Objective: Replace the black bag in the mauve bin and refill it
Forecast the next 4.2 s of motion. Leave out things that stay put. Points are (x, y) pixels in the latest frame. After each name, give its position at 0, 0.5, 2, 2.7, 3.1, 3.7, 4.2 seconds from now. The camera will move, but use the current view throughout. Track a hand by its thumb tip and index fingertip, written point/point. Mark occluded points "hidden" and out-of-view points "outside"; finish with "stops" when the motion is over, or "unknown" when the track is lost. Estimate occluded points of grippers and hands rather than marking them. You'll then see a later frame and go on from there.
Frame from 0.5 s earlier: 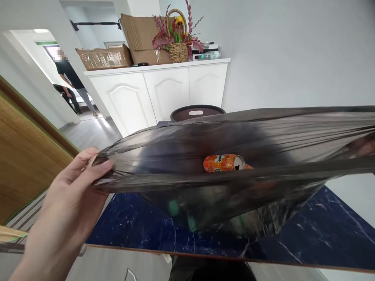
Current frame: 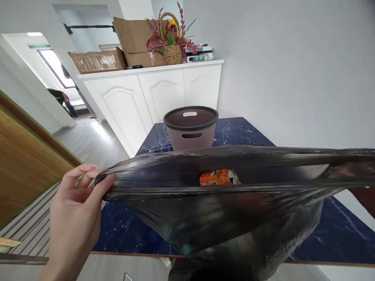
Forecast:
black bag filled with cans and bottles: (226, 209) (227, 222) (213, 227) (216, 224) (218, 225) (208, 230) (219, 223)
left hand: (118, 175)/(97, 168) (120, 175)/(111, 171) (166, 185)/(177, 187) (151, 177)/(149, 191) (156, 179)/(160, 198) (183, 193)/(183, 216) (204, 212)/(197, 199)

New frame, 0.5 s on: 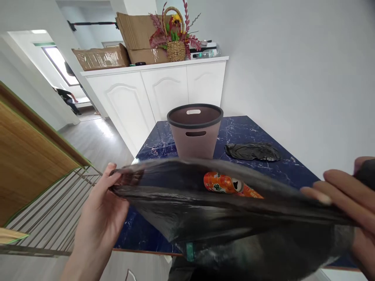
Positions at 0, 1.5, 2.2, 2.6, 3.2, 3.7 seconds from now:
black bag filled with cans and bottles: (231, 222) (218, 228) (220, 224) (222, 225) (212, 231) (223, 223)
left hand: (123, 173)/(114, 168) (169, 184)/(181, 186) (154, 176)/(152, 189) (159, 178)/(164, 197) (187, 192)/(186, 215) (208, 212)/(200, 198)

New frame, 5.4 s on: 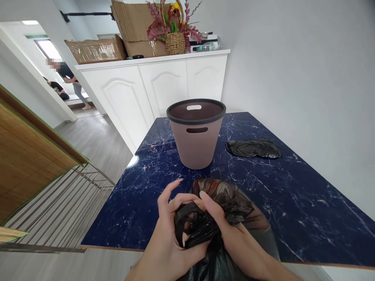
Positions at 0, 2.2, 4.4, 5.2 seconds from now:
black bag filled with cans and bottles: (226, 230) (219, 227) (307, 182) (307, 182)
left hand: (208, 237)/(181, 183) (187, 199)/(192, 207) (184, 191)/(183, 192) (182, 188)/(181, 188)

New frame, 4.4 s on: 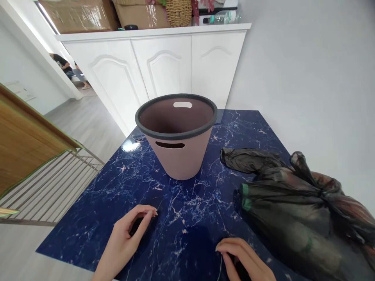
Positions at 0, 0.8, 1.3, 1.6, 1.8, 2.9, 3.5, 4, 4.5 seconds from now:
empty black bin liner: (251, 160) (251, 160) (251, 160) (251, 160) (251, 160) (248, 161) (240, 162) (206, 198) (187, 227)
left hand: (153, 215)/(155, 213) (150, 213)/(153, 208) (149, 222)/(155, 217) (146, 230)/(155, 223) (146, 230)/(154, 223) (147, 224)/(153, 219) (148, 223)/(154, 218) (149, 222)/(154, 217) (160, 231)/(161, 228)

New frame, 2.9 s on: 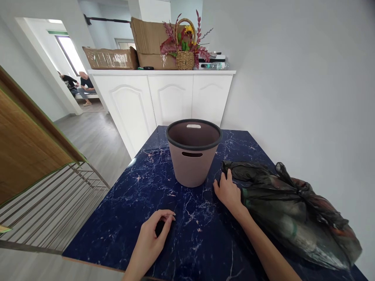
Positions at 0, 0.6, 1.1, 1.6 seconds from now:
empty black bin liner: (246, 171) (240, 171) (215, 201) (202, 224)
left hand: (172, 217)/(175, 216) (173, 217)/(175, 216) (173, 216)/(175, 214) (181, 226)/(181, 224)
right hand: (216, 180)/(222, 174) (214, 187)/(219, 180) (193, 258)/(187, 233) unknown

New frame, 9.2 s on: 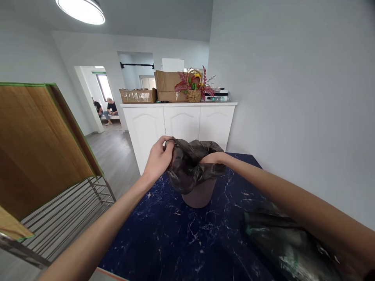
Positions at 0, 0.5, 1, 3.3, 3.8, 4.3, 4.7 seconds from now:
mauve plastic bin: (198, 187) (198, 187) (198, 187) (198, 187) (199, 186) (250, 178) (252, 183)
empty black bin liner: (193, 164) (193, 162) (196, 169) hidden (203, 165) (257, 162) (261, 166)
left hand: (173, 141)/(176, 144) (166, 135)/(165, 143) (166, 163)/(160, 161) (166, 194)/(170, 197) (167, 194)/(170, 200) (167, 196)/(170, 204) (166, 219)/(169, 223)
right hand: (191, 165)/(191, 161) (205, 186)/(201, 183) (217, 216)/(210, 206) unknown

